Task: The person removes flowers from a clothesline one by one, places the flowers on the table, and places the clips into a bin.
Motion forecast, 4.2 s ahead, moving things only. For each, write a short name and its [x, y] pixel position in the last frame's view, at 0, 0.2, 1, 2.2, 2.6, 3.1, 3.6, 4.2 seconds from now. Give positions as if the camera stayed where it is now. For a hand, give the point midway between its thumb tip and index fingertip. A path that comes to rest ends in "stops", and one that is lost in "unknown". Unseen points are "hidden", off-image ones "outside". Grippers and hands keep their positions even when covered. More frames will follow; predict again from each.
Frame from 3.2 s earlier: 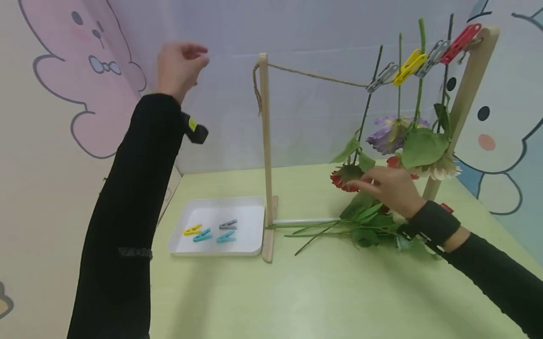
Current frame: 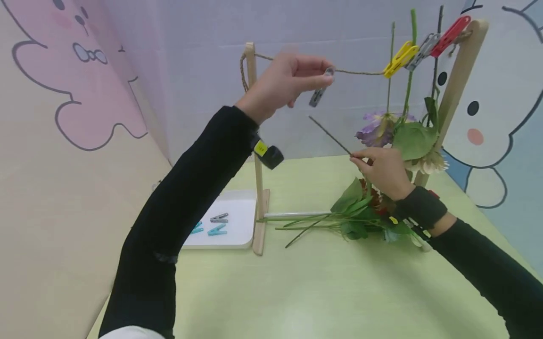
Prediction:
gray clothespin: hidden [278, 129] [238, 206] [242, 222] [243, 221] [244, 223] [238, 226] [238, 226]

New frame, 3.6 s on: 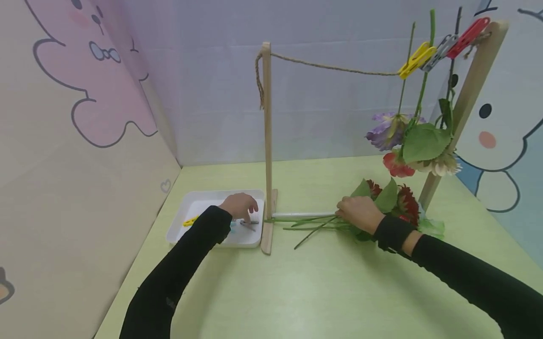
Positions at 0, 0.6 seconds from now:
left hand: [253, 217] [289, 171]
right hand: [339, 214] [356, 160]

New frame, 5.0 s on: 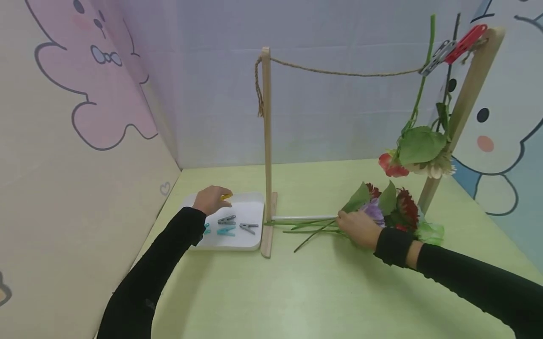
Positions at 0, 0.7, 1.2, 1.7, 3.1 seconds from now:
yellow clothespin: [226, 197] [220, 209] [222, 211] [217, 214] hidden
left hand: [231, 202] [219, 211] [220, 210] [221, 204] [354, 56]
right hand: [343, 224] [340, 223] [337, 224] [338, 225] [424, 104]

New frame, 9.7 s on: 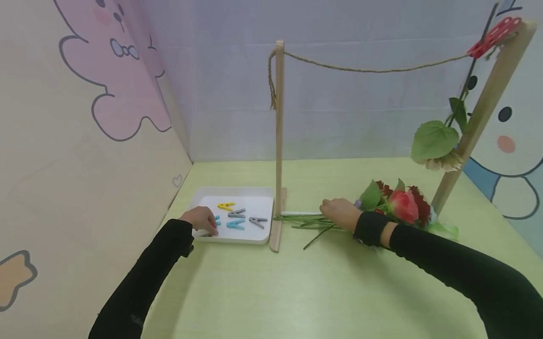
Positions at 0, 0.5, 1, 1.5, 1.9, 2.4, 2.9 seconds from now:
pink rose: [397, 206] [401, 218] [403, 218] [399, 254] [396, 286] stops
left hand: [216, 232] [218, 232] [219, 230] [225, 230] [237, 230] [285, 218] [333, 178]
right hand: [327, 214] [326, 223] [327, 222] [340, 218] [361, 200] [420, 178] [466, 145]

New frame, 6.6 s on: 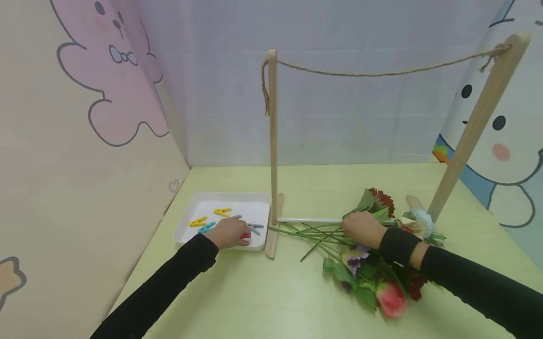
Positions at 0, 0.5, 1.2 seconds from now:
left hand: [248, 241] [249, 221] [209, 203]
right hand: [346, 233] [352, 213] [432, 190]

